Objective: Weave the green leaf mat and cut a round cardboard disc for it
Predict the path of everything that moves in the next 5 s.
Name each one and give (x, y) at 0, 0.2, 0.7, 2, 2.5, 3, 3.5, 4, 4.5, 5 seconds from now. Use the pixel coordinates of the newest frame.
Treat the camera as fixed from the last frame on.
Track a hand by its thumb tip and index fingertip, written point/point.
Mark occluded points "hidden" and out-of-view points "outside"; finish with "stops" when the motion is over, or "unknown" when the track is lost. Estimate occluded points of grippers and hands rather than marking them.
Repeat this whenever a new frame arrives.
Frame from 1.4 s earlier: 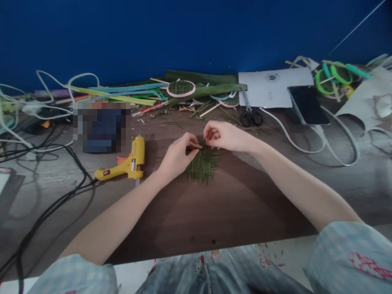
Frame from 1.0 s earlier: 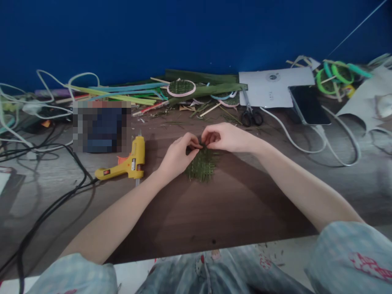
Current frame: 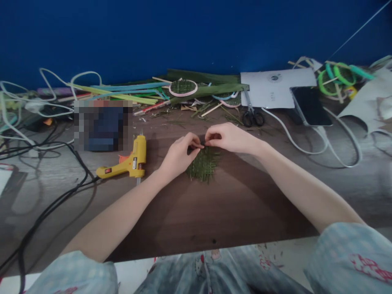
left hand: (196, 151)/(199, 147) (197, 151)/(199, 148) (198, 150)/(201, 150) (197, 150)/(200, 150) (201, 153)/(205, 150) (201, 155)/(207, 152) (199, 152)/(204, 147) (201, 151)/(206, 150) (201, 154)/(205, 150) (206, 162)/(206, 150)
right hand: (208, 144)/(208, 146) (208, 143)/(208, 146) (208, 143)/(212, 148) (215, 149)/(212, 147) (215, 149)/(214, 148) (213, 148)/(217, 150) (210, 145)/(211, 150) (213, 147)/(211, 144) (212, 156)/(210, 146) (212, 165)/(215, 149)

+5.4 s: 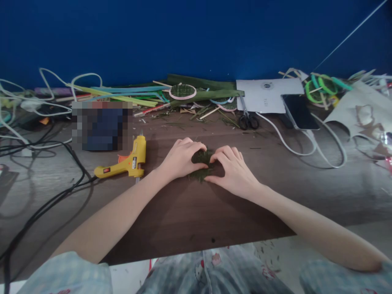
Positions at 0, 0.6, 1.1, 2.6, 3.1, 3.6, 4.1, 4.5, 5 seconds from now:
left hand: (205, 167)/(204, 152) (206, 166)/(204, 152) (206, 166)/(204, 151) (206, 166)/(205, 150) (207, 166)/(208, 151) (206, 166)/(206, 149) (204, 158)/(205, 156) (191, 148)/(196, 147) (195, 153)/(195, 146)
right hand: (207, 177)/(212, 165) (210, 156)/(209, 145) (209, 157)/(210, 147) (215, 150)/(212, 151) (215, 150)/(214, 152) (213, 149)/(212, 150) (219, 148)/(214, 151) (209, 160)/(209, 155) (209, 154)/(209, 148)

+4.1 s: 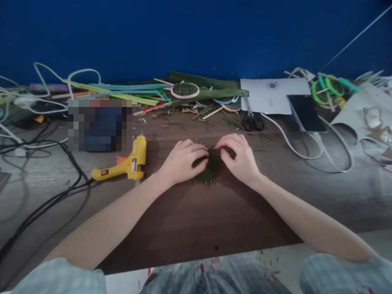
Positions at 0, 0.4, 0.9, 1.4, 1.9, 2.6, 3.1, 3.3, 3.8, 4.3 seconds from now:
left hand: (207, 160)/(208, 158) (193, 150)/(199, 148) (197, 155)/(198, 147) (198, 155)/(198, 149) (199, 156)/(199, 148) (200, 158)/(195, 146) (200, 160)/(196, 149) (200, 160)/(195, 149) (201, 160)/(199, 148) (200, 160)/(195, 146)
right hand: (223, 150)/(218, 153) (211, 162)/(212, 156) (212, 156)/(212, 149) (211, 156)/(213, 151) (216, 153)/(213, 149) (213, 155)/(213, 150) (212, 157)/(210, 152) (212, 157)/(210, 151) stops

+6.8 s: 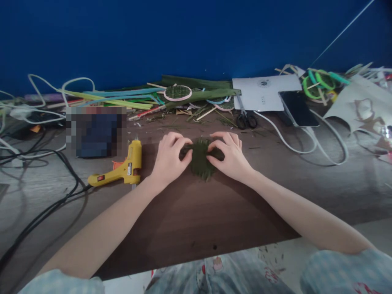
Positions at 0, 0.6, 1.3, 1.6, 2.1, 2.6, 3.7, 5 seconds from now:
left hand: (190, 151)/(192, 147) (193, 157)/(188, 151) stops
right hand: (209, 156)/(210, 154) (210, 152)/(207, 152) (203, 156)/(199, 151) (203, 156)/(200, 151) (204, 156)/(203, 152) (203, 156)/(203, 153) (204, 156)/(199, 152) (203, 155)/(195, 151)

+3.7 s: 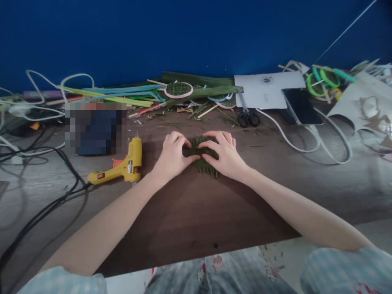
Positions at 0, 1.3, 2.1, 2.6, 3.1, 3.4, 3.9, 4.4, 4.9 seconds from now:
left hand: (197, 157)/(189, 149) (197, 156)/(192, 145) (197, 156)/(191, 146) (195, 155)/(190, 145) (187, 148)/(189, 148) (185, 144)/(188, 145) (183, 143)/(187, 143) stops
right hand: (205, 154)/(200, 150) (204, 153)/(196, 149) (205, 153)/(196, 144) (205, 152)/(200, 141) (208, 149)/(205, 149) (208, 149)/(204, 149) (204, 155)/(194, 151) (204, 157)/(190, 159) (204, 157)/(191, 157)

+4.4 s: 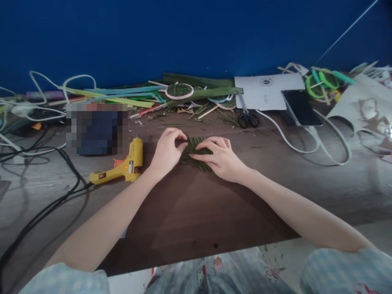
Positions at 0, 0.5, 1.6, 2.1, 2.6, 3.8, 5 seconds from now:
left hand: (184, 144)/(186, 142) (184, 146)/(186, 142) (182, 141)/(185, 141) (196, 155)/(189, 149) stops
right hand: (204, 157)/(191, 159) (204, 158)/(191, 158) (210, 150)/(200, 144) (208, 151)/(204, 143) (208, 152)/(206, 145) (209, 148)/(212, 143) (213, 145)/(208, 143)

